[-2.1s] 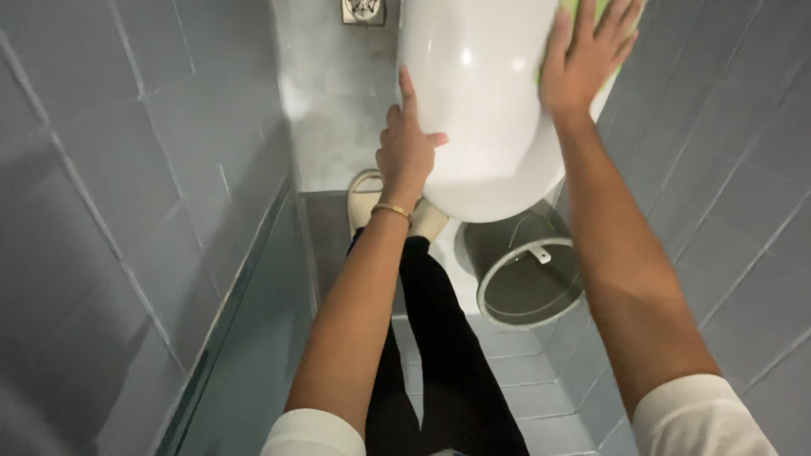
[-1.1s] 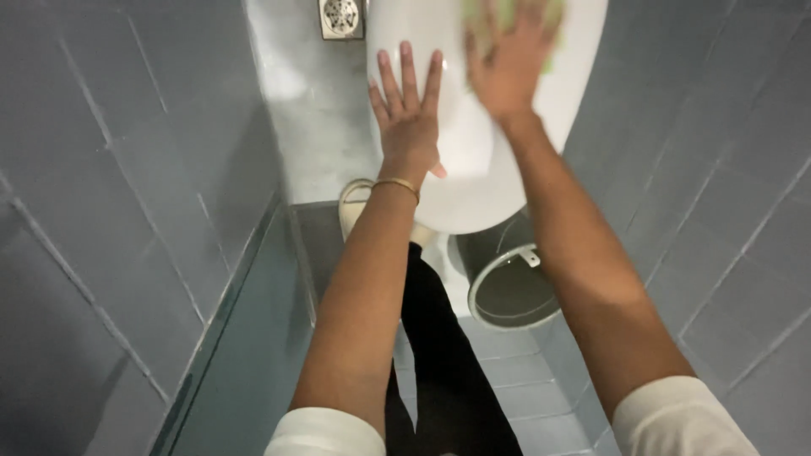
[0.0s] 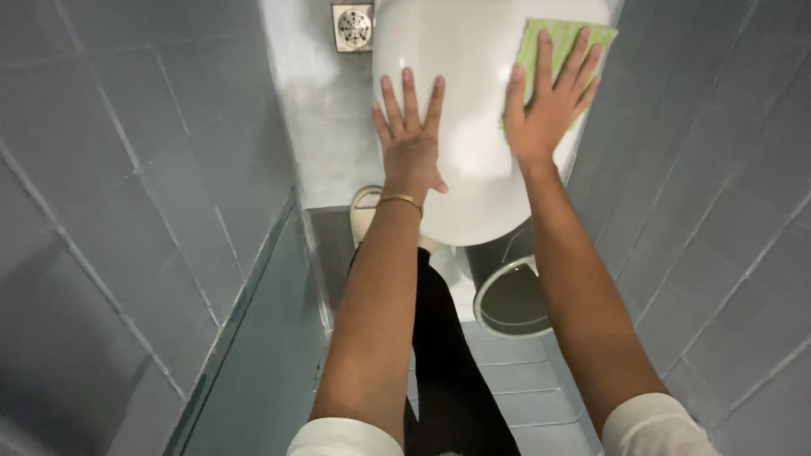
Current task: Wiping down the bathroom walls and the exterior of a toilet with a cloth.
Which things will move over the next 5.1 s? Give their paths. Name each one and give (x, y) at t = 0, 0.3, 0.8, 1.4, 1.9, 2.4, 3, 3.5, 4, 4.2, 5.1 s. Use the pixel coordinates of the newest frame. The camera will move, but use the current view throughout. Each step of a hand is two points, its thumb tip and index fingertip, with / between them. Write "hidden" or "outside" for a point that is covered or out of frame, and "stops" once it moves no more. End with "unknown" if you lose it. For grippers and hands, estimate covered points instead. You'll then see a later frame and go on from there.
green striped cleaning cloth: (558, 72) (520, 109) (553, 105) (539, 155) (541, 156) (531, 162) (523, 171) (530, 148) (542, 133) (518, 168) (527, 173)
right hand: (516, 72)/(543, 35) (478, 119)/(496, 80) (512, 104)/(550, 70) (508, 148)/(550, 124) (511, 153)/(549, 130) (488, 163)/(521, 134) (480, 177)/(505, 142) (490, 168)/(506, 126) (503, 138)/(537, 102) (476, 183)/(499, 143) (483, 179)/(514, 145)

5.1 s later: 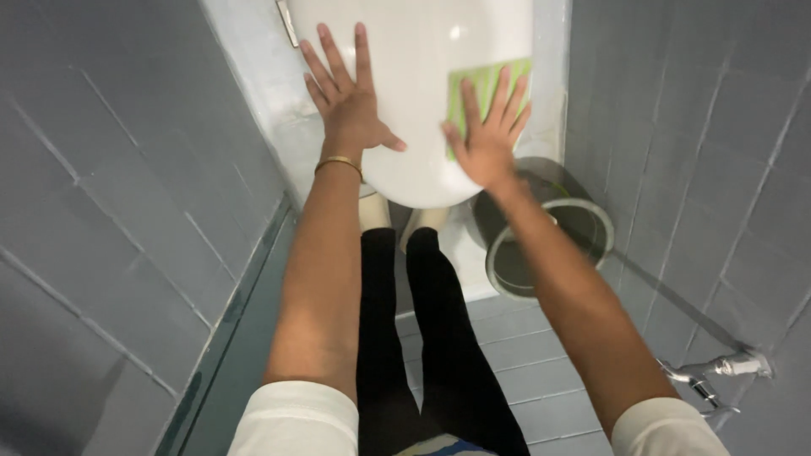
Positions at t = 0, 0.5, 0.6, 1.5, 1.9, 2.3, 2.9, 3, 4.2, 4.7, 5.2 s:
green striped cleaning cloth: (489, 108) (494, 128) (498, 118) (513, 105) (456, 159) (458, 149) (494, 29) (481, 34) outside outside outside
left hand: (400, 144)/(355, 30) (397, 146)/(352, 28) (397, 144)/(353, 28) (398, 142)/(352, 22) (397, 143)/(352, 24) (398, 144)/(354, 28) (402, 141)/(352, 25) (401, 142)/(355, 25) (407, 147)/(371, 34) stops
right hand: (445, 124)/(469, 80) (462, 134)/(483, 101) (476, 122)/(503, 92) (497, 107)/(530, 77) (421, 184)/(427, 150) (429, 163)/(436, 130) (468, 21)/outside (445, 33)/outside outside outside outside

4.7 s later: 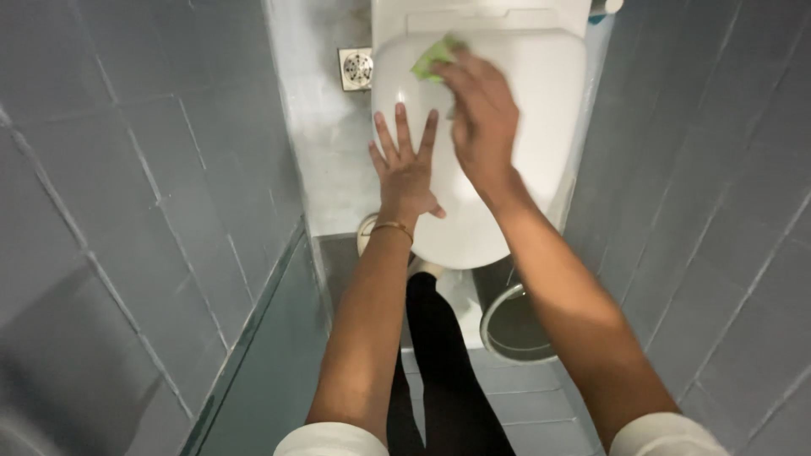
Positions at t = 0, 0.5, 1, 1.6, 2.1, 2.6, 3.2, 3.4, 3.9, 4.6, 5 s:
green striped cleaning cloth: (441, 60) outside outside outside outside outside outside outside outside outside outside
left hand: (440, 212)/(429, 114) (436, 214)/(431, 115) (437, 212)/(430, 114) (405, 53)/(382, 17) outside outside outside outside outside outside outside
right hand: (454, 92)/(436, 64) outside outside outside outside outside outside outside outside outside outside

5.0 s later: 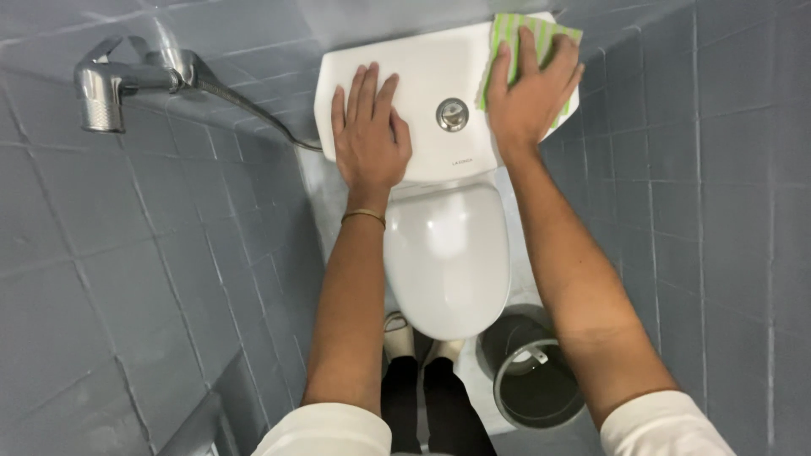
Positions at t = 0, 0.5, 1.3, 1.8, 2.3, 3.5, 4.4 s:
green striped cleaning cloth: (531, 66) (528, 69) (530, 98) (516, 108) (443, 131) (442, 107) (398, 90)
left hand: (392, 114)/(392, 75) (393, 113)/(393, 75) (394, 115)/(397, 78) (394, 114)/(397, 80) (408, 122)/(404, 82) (463, 123)/(475, 81) (430, 104)/(412, 60)
right hand: (503, 51)/(526, 30) (499, 55)/(517, 31) (500, 96)/(519, 63) (482, 109)/(497, 71) (506, 104)/(500, 63) (501, 84)/(507, 52) (497, 85)/(504, 54)

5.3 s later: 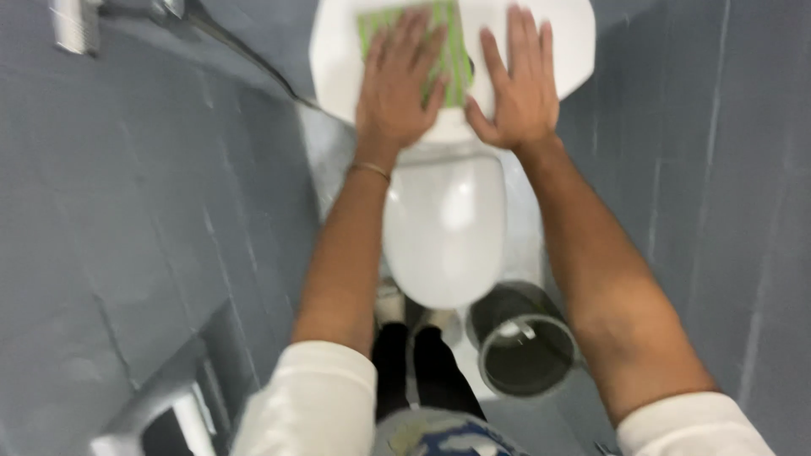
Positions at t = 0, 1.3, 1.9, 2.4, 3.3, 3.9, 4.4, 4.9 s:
green striped cleaning cloth: (412, 56) (353, 47) (407, 51) (428, 84) (423, 111) (352, 88) (417, 104) (346, 64)
left hand: (442, 77)/(441, 23) (387, 36)/(350, 3) (442, 68)/(440, 22) (459, 113)/(474, 71) (453, 103)/(440, 72) (366, 74)/(335, 39) (451, 98)/(426, 53) (346, 52)/(298, 31)
right hand: (466, 91)/(482, 31) (455, 77)/(482, 16) (475, 61)/(482, 18) stops

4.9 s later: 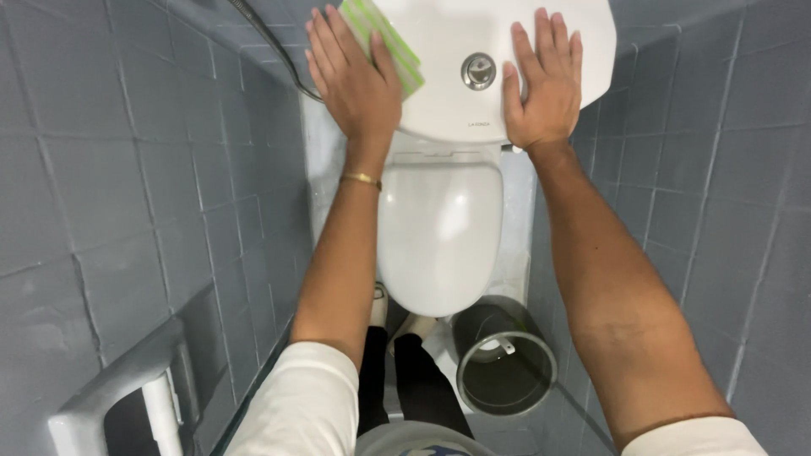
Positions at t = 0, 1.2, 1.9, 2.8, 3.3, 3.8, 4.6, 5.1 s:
green striped cleaning cloth: (374, 51) (400, 47) (416, 53) (358, 75) (351, 63) (418, 109) (427, 99) (446, 44)
left hand: (375, 39)/(330, 10) (433, 43)/(420, 2) (455, 60)/(444, 7) (395, 78)/(367, 40) (361, 64)/(322, 43) (458, 113)/(451, 70) (467, 105)/(461, 58) (483, 40)/outside

